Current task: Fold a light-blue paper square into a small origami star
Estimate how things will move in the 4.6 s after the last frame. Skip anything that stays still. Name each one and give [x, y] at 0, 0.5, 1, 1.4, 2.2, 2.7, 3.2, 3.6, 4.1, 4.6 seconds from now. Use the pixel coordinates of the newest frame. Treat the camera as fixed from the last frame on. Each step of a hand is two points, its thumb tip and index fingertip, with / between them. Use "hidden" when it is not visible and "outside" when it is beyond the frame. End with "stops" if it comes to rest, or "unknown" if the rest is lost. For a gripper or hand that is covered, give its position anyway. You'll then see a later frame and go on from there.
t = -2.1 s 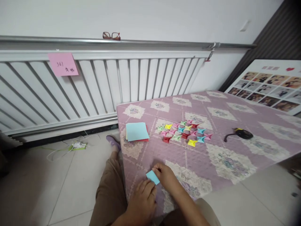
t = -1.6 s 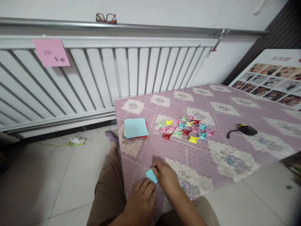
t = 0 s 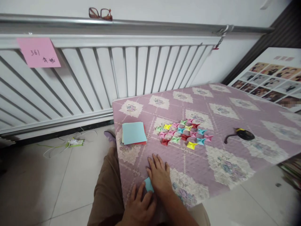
left hand: [155, 222]/[157, 197] outside/[157, 199] [147, 189]/[152, 182] [146, 186]/[148, 180] [146, 185]/[146, 182] [146, 183]/[145, 184] [145, 185]/[143, 186] [145, 185]/[142, 187] [145, 188]/[145, 188] [146, 196]/[150, 187]
right hand: [150, 167]/[148, 157] [156, 172]/[153, 170] [156, 184]/[152, 181] [157, 184]/[154, 182] [156, 184]/[154, 186] [155, 184]/[155, 189] [156, 187]/[155, 192] [154, 189]/[154, 193] [156, 193]/[152, 188] [157, 194]/[152, 187]

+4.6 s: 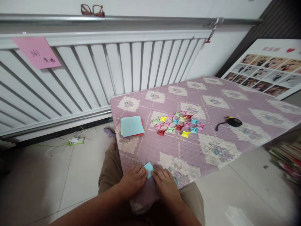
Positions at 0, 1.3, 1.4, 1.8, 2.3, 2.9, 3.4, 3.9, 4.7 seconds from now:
left hand: [146, 179]/[148, 172] [142, 169]/[142, 171] [142, 168]/[142, 171] [141, 167]/[142, 169] [139, 166]/[142, 170] [141, 175]/[144, 170] [143, 175]/[147, 170] [142, 184]/[148, 174] [143, 173]/[145, 174]
right hand: [155, 177]/[151, 172] [153, 180]/[147, 172] [152, 179]/[147, 171] [151, 179]/[145, 169] [150, 178]/[145, 170] [151, 179]/[146, 171] [150, 179]/[145, 172] [149, 190]/[147, 178] [156, 174]/[153, 163]

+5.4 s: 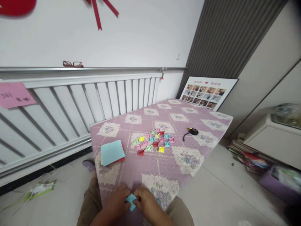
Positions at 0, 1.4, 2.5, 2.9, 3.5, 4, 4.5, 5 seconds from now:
left hand: [126, 202]/[128, 201] [125, 207]/[125, 211] [126, 203]/[124, 204] [126, 202]/[124, 203] [131, 209]/[132, 207] [130, 210]/[133, 206] [130, 210]/[133, 206] [128, 206]/[131, 205]
right hand: [138, 200]/[136, 202] [136, 202]/[137, 206] [136, 199]/[138, 204] [136, 200]/[138, 204] [137, 199]/[138, 203] [143, 205]/[137, 202] [141, 210]/[136, 204] [135, 214]/[129, 205]

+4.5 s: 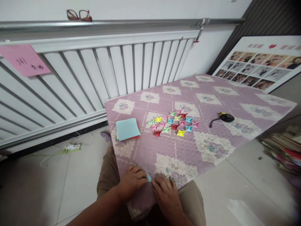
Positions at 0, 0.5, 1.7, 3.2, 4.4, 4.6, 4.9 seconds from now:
folded light-blue paper: [149, 178] [147, 177] [147, 178] [143, 177] [142, 206] [142, 207] [142, 204]
left hand: [146, 184]/[148, 181] [144, 180]/[146, 179] [144, 192]/[145, 181] [136, 184]/[142, 175] [138, 204]/[137, 200] [137, 207]/[136, 203] [138, 201]/[137, 198]
right hand: [157, 186]/[151, 180] [151, 188]/[145, 180] [153, 192]/[148, 181] [148, 179]/[144, 179] [141, 199]/[141, 203] [143, 198]/[143, 199] [141, 200]/[145, 204]

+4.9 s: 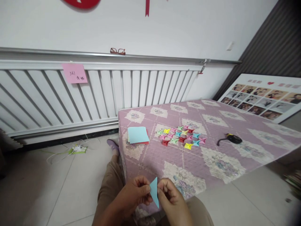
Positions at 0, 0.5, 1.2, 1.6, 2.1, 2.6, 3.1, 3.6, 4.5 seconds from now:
folded light-blue paper: [154, 191] [154, 190] [153, 191] [153, 194] [157, 197] [158, 192] [155, 189] [154, 190] [153, 187]
left hand: [152, 186]/[149, 188] [153, 185]/[149, 187] [152, 186]/[148, 188] [151, 189]/[150, 192] [158, 210]/[160, 200] [156, 193]/[154, 195] [160, 193]/[157, 198] [155, 193]/[153, 201] [153, 193]/[151, 202]
right hand: [155, 186]/[157, 192] [155, 186]/[157, 193] [155, 189]/[153, 196] [156, 199]/[152, 200] [159, 201]/[158, 205] [161, 191]/[164, 199] [159, 187]/[161, 192] [157, 181]/[158, 191] [156, 184]/[157, 193]

